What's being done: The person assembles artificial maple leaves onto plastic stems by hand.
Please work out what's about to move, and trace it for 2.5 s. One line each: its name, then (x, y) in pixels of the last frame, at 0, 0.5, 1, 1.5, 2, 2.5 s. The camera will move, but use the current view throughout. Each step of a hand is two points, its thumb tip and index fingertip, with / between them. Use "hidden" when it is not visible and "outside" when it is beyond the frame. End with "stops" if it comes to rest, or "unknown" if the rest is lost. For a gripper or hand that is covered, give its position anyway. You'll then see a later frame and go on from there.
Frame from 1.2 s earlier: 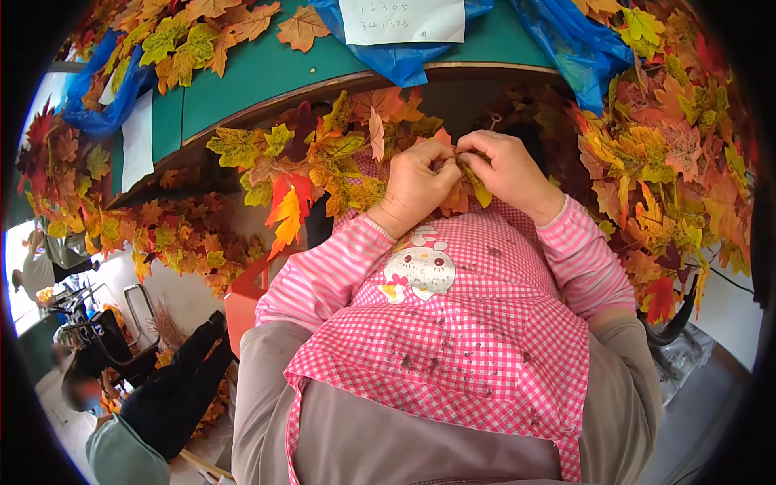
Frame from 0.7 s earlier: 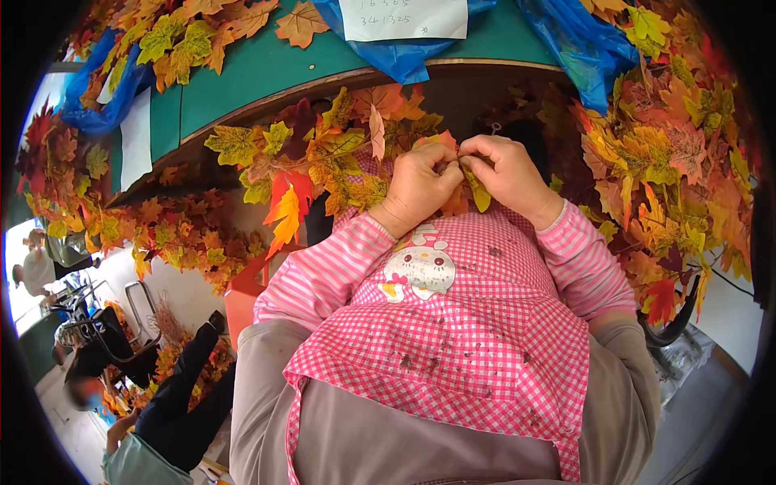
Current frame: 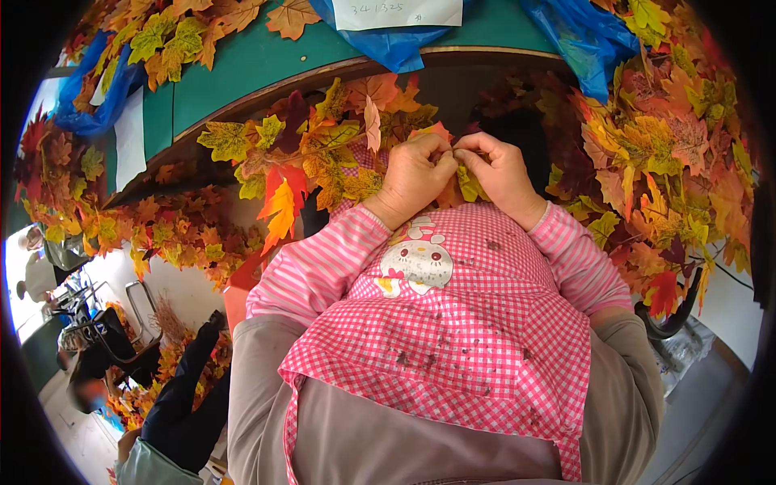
left hand: (449, 156)/(449, 152) (444, 182)/(443, 182) (443, 182)/(442, 184) (447, 175)/(450, 174) (436, 139)/(441, 140) (434, 138)/(437, 122)
right hand: (459, 156)/(457, 148) (460, 177)/(457, 173) (453, 179)/(451, 174) (482, 177)/(462, 158) (493, 113)/(500, 102) (487, 140)/(492, 136)

